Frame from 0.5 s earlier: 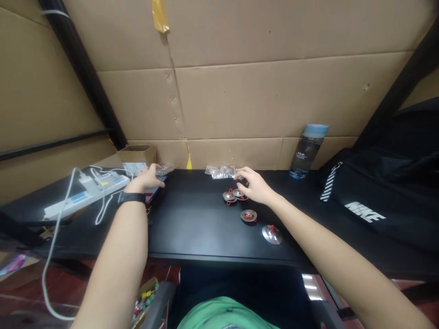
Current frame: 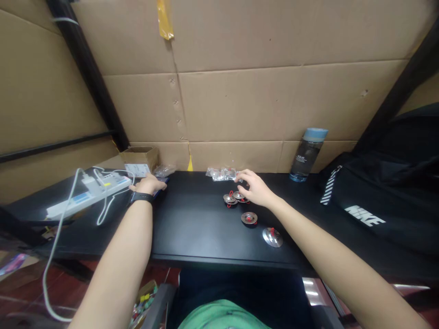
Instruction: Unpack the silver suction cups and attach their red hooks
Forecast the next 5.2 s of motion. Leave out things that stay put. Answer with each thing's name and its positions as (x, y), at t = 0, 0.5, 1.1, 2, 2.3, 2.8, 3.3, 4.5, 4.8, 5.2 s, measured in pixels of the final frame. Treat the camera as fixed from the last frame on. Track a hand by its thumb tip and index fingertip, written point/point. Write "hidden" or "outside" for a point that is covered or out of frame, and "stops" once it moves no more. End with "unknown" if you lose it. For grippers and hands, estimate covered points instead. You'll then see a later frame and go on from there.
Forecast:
silver suction cup with red hook: (249, 218) (249, 218) (249, 218) (248, 218) (246, 218) (245, 201) (242, 206) (237, 209) stops
silver suction cup with red hook: (272, 237) (272, 237) (272, 237) (272, 237) (272, 237) (272, 237) (272, 237) (262, 224) (248, 208) (248, 209)
left hand: (166, 188)/(152, 178) (168, 186)/(153, 172) (179, 174)/(174, 168) (205, 184)/(205, 180) (206, 185)/(205, 181) (206, 185)/(205, 181) (206, 186)/(205, 182) (206, 187)/(206, 183) (206, 187)/(206, 184) (210, 186)/(211, 176)
right hand: (240, 187)/(236, 184) (241, 187)/(236, 183) (245, 185)/(242, 183) (259, 226)/(251, 216) (256, 229)/(250, 217) (248, 205)/(248, 206) (246, 202)/(243, 202) (262, 219)/(260, 216) (252, 202)/(251, 203) (251, 201)/(250, 203)

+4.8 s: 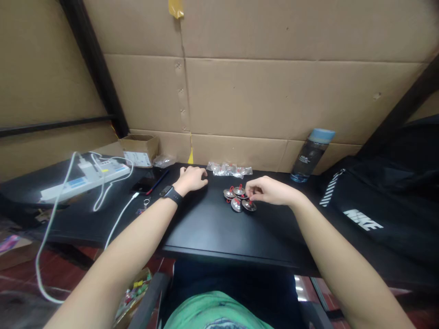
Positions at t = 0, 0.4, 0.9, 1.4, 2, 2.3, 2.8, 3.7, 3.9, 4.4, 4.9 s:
clear plastic packet: (216, 168) (216, 168) (216, 168) (216, 170) (225, 170) (226, 172) (228, 174) (232, 172) (232, 174) (231, 172) (228, 176)
left hand: (207, 180)/(206, 178) (211, 180)/(211, 170) (215, 181)/(217, 174) (214, 178)/(215, 168) (221, 179)/(227, 164) (225, 182)/(232, 167) (225, 183)/(231, 166) (223, 172)/(224, 174) stops
right hand: (253, 199)/(252, 199) (252, 198)/(250, 200) (248, 199)/(244, 199) (247, 197)/(243, 197) (238, 188)/(232, 174) (236, 191)/(229, 176) (237, 185)/(229, 172) (246, 177)/(240, 167) (244, 181)/(237, 174) (247, 177)/(239, 172) (239, 181)/(235, 178)

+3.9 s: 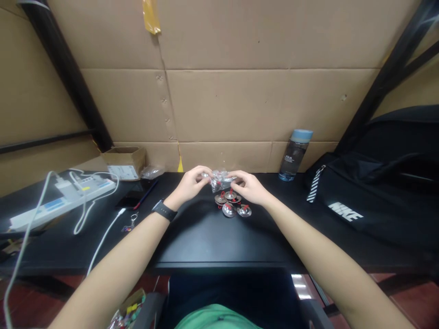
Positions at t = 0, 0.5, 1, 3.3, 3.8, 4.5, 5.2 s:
clear plastic packet: (220, 180) (219, 178) (216, 182) (146, 162) (148, 159) (153, 168) (153, 168)
silver suction cup with red hook: hidden (219, 180) (218, 183) (240, 170) (240, 169) (229, 179) (229, 188)
silver suction cup with red hook: hidden hidden hidden hidden (162, 170) (208, 176) (216, 185)
left hand: (211, 177)/(213, 177) (210, 177)/(210, 176) (211, 179)/(213, 177) (167, 166)/(157, 161) (168, 164)/(160, 161) (212, 183)/(213, 171) (227, 187)/(228, 187)
right hand: (233, 186)/(226, 179) (236, 181)/(228, 177) (227, 186)/(224, 183) (245, 169)/(246, 169) (246, 168)/(247, 168) (235, 177)/(237, 178) (227, 186)/(223, 185)

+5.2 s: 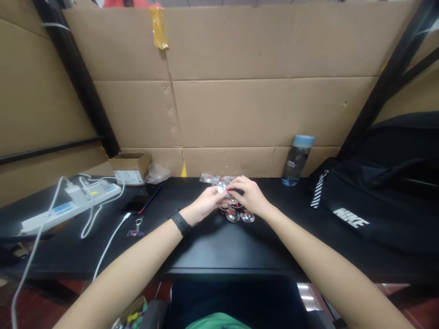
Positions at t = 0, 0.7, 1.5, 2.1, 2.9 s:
silver suction cup with red hook: (232, 193) (245, 201) stops
silver suction cup with red hook: (219, 190) (219, 193) (217, 203) stops
left hand: (230, 192)/(231, 191) (222, 194)/(225, 183) (219, 203)/(222, 208) (210, 187)/(214, 186) (215, 190)/(218, 186)
right hand: (230, 191)/(226, 190) (247, 200)/(243, 202) (247, 200)/(245, 204) (246, 202)/(243, 204) (243, 204)/(239, 201)

